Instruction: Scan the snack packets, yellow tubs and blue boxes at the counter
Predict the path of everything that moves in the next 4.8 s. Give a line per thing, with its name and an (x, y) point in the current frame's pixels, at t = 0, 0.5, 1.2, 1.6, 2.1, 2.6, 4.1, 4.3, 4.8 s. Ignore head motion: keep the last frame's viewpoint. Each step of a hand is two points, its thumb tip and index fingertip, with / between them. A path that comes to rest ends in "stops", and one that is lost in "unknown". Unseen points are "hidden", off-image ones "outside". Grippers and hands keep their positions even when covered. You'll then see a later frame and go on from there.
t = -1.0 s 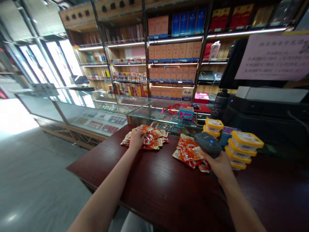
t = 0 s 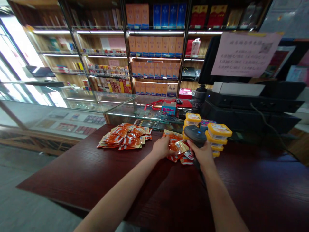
dark gray barcode scanner: (196, 137) (192, 137) (175, 149) (177, 147) (181, 144) (183, 143) (190, 139) (190, 139) (179, 145)
orange snack packet: (171, 137) (157, 134) (151, 136) (152, 136) (142, 120) (135, 127) hidden hidden hidden
orange snack packet: hidden hidden hidden hidden (166, 138) (166, 138) (171, 136) (168, 135) (155, 134)
left hand: (177, 156)/(170, 144) (161, 137)/(159, 136) (154, 140)/(153, 136) (155, 140)/(154, 138) (144, 123)/(144, 123) (134, 120)/(134, 124) (175, 143)/(167, 138) (173, 139)/(169, 139) (159, 141)/(154, 143)
right hand: (187, 140)/(191, 143) (183, 143)/(187, 146) (168, 156)/(171, 156) (169, 154)/(173, 153) (173, 151)/(177, 152) (175, 148)/(178, 148) (182, 143)/(185, 145) (182, 143)/(185, 145) (170, 151)/(174, 151)

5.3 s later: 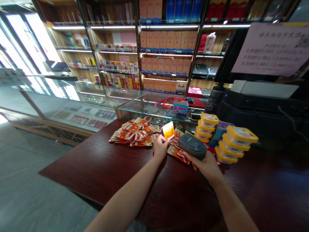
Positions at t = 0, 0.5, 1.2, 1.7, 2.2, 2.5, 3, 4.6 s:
dark gray barcode scanner: (193, 148) (194, 148) (196, 145) (198, 143) (200, 143) (200, 143) (203, 142) (190, 149)
orange snack packet: (168, 131) (169, 132) (169, 133) (171, 130) (141, 119) (141, 122) hidden hidden
left hand: (168, 139)/(166, 142) (169, 140)/(166, 143) (169, 141)/(166, 143) (165, 130)/(162, 130) (144, 116)/(141, 117) (137, 117)/(138, 116) (150, 130)/(150, 131) (169, 140)/(167, 138)
right hand: (185, 153)/(188, 155) (185, 153)/(189, 158) (187, 150)/(191, 153) (189, 150)/(193, 151) (192, 148)/(194, 148) (191, 148)/(194, 149) (194, 146)/(197, 149) (184, 154)/(186, 156)

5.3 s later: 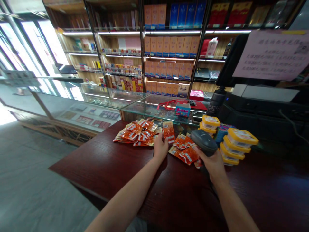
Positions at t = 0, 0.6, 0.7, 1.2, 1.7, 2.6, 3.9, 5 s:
dark gray barcode scanner: (205, 143) (207, 142) (207, 142) (205, 142) (206, 142) (205, 143) (191, 150) (198, 146)
orange snack packet: (168, 132) (156, 128) (157, 127) hidden hidden hidden hidden hidden
orange snack packet: hidden hidden hidden (180, 141) (180, 141) (182, 142) (166, 133) (157, 128)
left hand: (167, 138)/(167, 135) (158, 128)/(160, 126) (159, 126)/(160, 124) (171, 138)/(171, 135) (169, 138)/(166, 134) (182, 147)/(180, 144) (169, 140)/(168, 137) (159, 133)/(158, 135)
right hand: (194, 146)/(198, 149) (197, 145)/(200, 150) (197, 145)/(200, 150) (196, 146)/(199, 150) (196, 146)/(199, 151) (196, 148)/(199, 152) (184, 156)/(184, 149) (190, 151)/(191, 149)

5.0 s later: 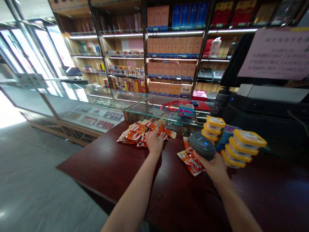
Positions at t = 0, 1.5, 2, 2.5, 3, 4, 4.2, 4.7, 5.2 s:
dark gray barcode scanner: (202, 148) (218, 142) (206, 145) (199, 149) (203, 147) (208, 145) (215, 143) stops
orange snack packet: hidden (188, 144) (174, 138) (173, 136) (175, 136) (167, 134) (166, 134) hidden hidden
left hand: (162, 133)/(161, 136) (188, 143)/(183, 144) (175, 140)/(171, 141) stops
right hand: (194, 152)/(195, 150) (208, 144)/(209, 146) (198, 150)/(199, 149) (192, 155)/(192, 154) (194, 153)/(195, 150) (199, 150)/(202, 152) (205, 146)/(208, 149) stops

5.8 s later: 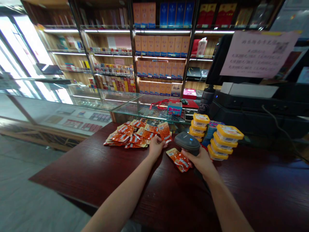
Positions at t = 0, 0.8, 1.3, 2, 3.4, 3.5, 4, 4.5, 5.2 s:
dark gray barcode scanner: (188, 144) (190, 144) (190, 145) (192, 144) (188, 146) (185, 149) (185, 149) (191, 145) (195, 142)
orange snack packet: (165, 133) (162, 131) (139, 130) (140, 127) hidden hidden hidden hidden hidden
orange snack packet: (179, 160) (179, 160) (179, 160) (179, 160) (164, 137) (163, 136) (162, 137) (131, 127) (132, 125)
left hand: (167, 141)/(161, 142) (163, 137)/(159, 139) (144, 129)/(141, 130) (147, 130)/(144, 126) (158, 133)/(156, 135) (157, 133)/(155, 135) (156, 133)/(154, 134) (136, 122)/(135, 124) (134, 126)/(135, 124)
right hand: (181, 150)/(184, 150) (182, 151)/(185, 154) (182, 151)/(184, 151) (183, 150)/(186, 151) (181, 153)/(184, 153) (179, 157)/(180, 153) (180, 157)/(180, 151) (183, 150)/(186, 151) (186, 147)/(188, 145)

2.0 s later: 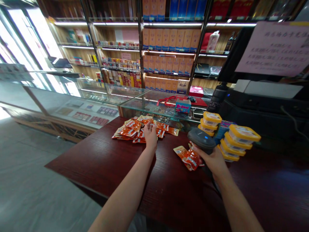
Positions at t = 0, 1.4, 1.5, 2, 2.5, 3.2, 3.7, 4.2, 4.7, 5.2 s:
dark gray barcode scanner: (203, 142) (198, 144) (195, 147) (194, 147) (202, 143) (206, 141) (211, 140) (203, 143) (194, 150) (198, 147)
orange snack packet: (186, 158) (172, 133) (171, 133) (170, 133) (140, 122) (140, 120) hidden hidden hidden hidden
orange snack packet: hidden (195, 171) (195, 171) (195, 171) (195, 171) (195, 171) (196, 170) (178, 142) (171, 136) (168, 134)
left hand: (154, 125)/(152, 122) (167, 129)/(164, 131) (165, 129)/(163, 130) (164, 129)/(162, 130) (145, 117)/(143, 119) (142, 121)/(142, 119) (187, 154)/(187, 154) (173, 136)/(170, 139) (165, 133)/(162, 134) (161, 129)/(158, 132)
right hand: (193, 147)/(196, 148) (191, 151)/(193, 151) (189, 154)/(190, 150) (189, 154)/(189, 148) (193, 148)/(195, 149) (197, 145)/(198, 143) (202, 143)/(204, 146) (195, 149)/(198, 150) (189, 160)/(188, 151) unknown

